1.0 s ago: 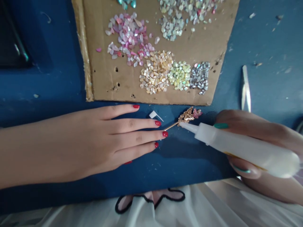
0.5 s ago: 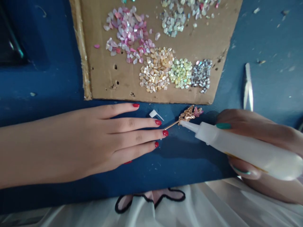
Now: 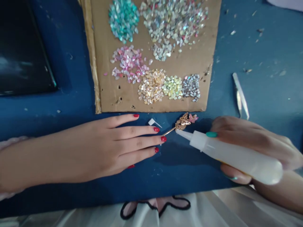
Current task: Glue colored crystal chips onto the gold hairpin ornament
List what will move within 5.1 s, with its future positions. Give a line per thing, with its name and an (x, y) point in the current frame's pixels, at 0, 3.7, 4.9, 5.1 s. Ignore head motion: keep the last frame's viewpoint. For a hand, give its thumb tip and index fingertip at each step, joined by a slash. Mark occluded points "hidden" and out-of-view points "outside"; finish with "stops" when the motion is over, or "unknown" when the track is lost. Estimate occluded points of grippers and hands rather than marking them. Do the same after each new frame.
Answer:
white glue bottle with yellow label: (235, 157) (240, 168) (243, 169) (243, 168)
left hand: (134, 166)/(157, 153) (125, 162)/(153, 152) stops
right hand: (219, 157)/(207, 140) (206, 172)/(231, 170) (208, 175)/(217, 159) (210, 168)/(220, 160)

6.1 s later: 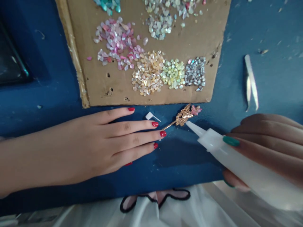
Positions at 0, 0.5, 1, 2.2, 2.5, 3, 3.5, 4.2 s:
white glue bottle with yellow label: (251, 166) (248, 165) (299, 115) hidden hidden hidden hidden hidden
left hand: (122, 156)/(152, 148) (120, 156)/(151, 150) (132, 155)/(155, 145) (136, 115)/(147, 104) (137, 118)/(141, 105) (137, 122)/(144, 113) (134, 123)/(137, 116) (131, 127)/(133, 117)
right hand: (206, 173)/(218, 157) (210, 168)/(221, 156) (256, 128)/(302, 94) unknown

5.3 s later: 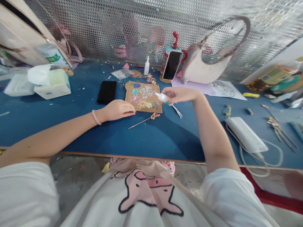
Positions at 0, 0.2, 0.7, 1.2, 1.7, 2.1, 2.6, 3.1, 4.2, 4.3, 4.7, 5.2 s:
white glue bottle with yellow label: (164, 99) (162, 99) (156, 103) (150, 106) (149, 106) (148, 106) (148, 106) (148, 107) (148, 107) (148, 107) (146, 105) (137, 105)
small white cap with pin: hidden hidden hidden (136, 103) (136, 102) (136, 101) (136, 101) (136, 102) (135, 103) (135, 103) (134, 100) (135, 92)
left hand: (135, 115)/(135, 114) (135, 114)/(134, 113) (134, 103)/(133, 102) (136, 105)/(134, 103) (135, 104)/(135, 102) (136, 104)/(135, 102) (137, 104)/(135, 102) (136, 104)/(135, 102) (135, 105)/(134, 104) (135, 104)/(134, 103) (135, 102)/(135, 95) (136, 109)/(139, 97)

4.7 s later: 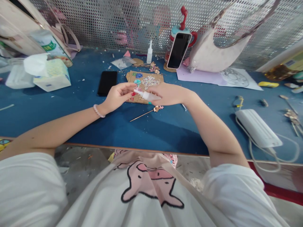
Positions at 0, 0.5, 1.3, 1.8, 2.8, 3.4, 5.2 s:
white glue bottle with yellow label: (149, 96) (139, 96) (139, 104) (139, 103) (140, 103) stops
small white cap with pin: (135, 91) (137, 82) (140, 94) (141, 94) hidden hidden hidden
left hand: (137, 94)/(137, 86) (137, 101)/(141, 88) (140, 109)/(144, 92) (143, 112)/(145, 107) (143, 110)/(145, 107) (142, 111)/(146, 105) (142, 111)/(146, 107)
right hand: (153, 102)/(153, 100) (139, 105)/(135, 98) (141, 110)/(150, 104) (119, 69)/(127, 80) unknown

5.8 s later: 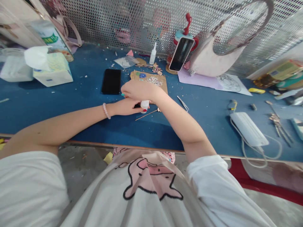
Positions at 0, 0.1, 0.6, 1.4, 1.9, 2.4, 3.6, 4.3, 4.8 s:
white glue bottle with yellow label: (145, 105) (145, 105) (145, 103) (144, 104) (144, 104) (144, 104) (137, 88) (136, 79) (154, 59)
small white cap with pin: hidden hidden hidden hidden hidden hidden (136, 73) (139, 60) (165, 39)
left hand: (147, 110)/(150, 105) (147, 110)/(150, 105) (147, 110)/(148, 107) (147, 110)/(148, 106) (146, 110)/(148, 107) (146, 110)/(148, 106) (140, 94)/(138, 91) (140, 90)/(137, 84) (137, 93)/(141, 91)
right hand: (130, 93)/(131, 98) (129, 93)/(131, 99) (125, 85)/(129, 94) (125, 89)/(128, 96) (130, 90)/(127, 96) (128, 92)/(129, 98) (136, 84)/(136, 78) (141, 77)/(134, 58) (158, 60)/(160, 40)

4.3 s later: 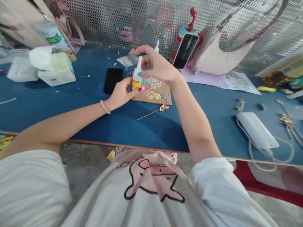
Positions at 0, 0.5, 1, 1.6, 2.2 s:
white glue bottle with yellow label: (137, 78) (156, 57) (153, 58) (151, 61) (151, 61)
small white cap with pin: (141, 58) (168, 36) (158, 45) (153, 49) (153, 49)
left hand: (142, 89)/(139, 83) (139, 92)/(143, 91) (143, 102)/(149, 101) (144, 111)/(150, 113) (143, 117)/(150, 118)
right hand: (143, 76)/(136, 57) (161, 58)/(163, 37) (149, 58)/(150, 51) (163, 70)/(162, 53) (188, 106)/(195, 109)

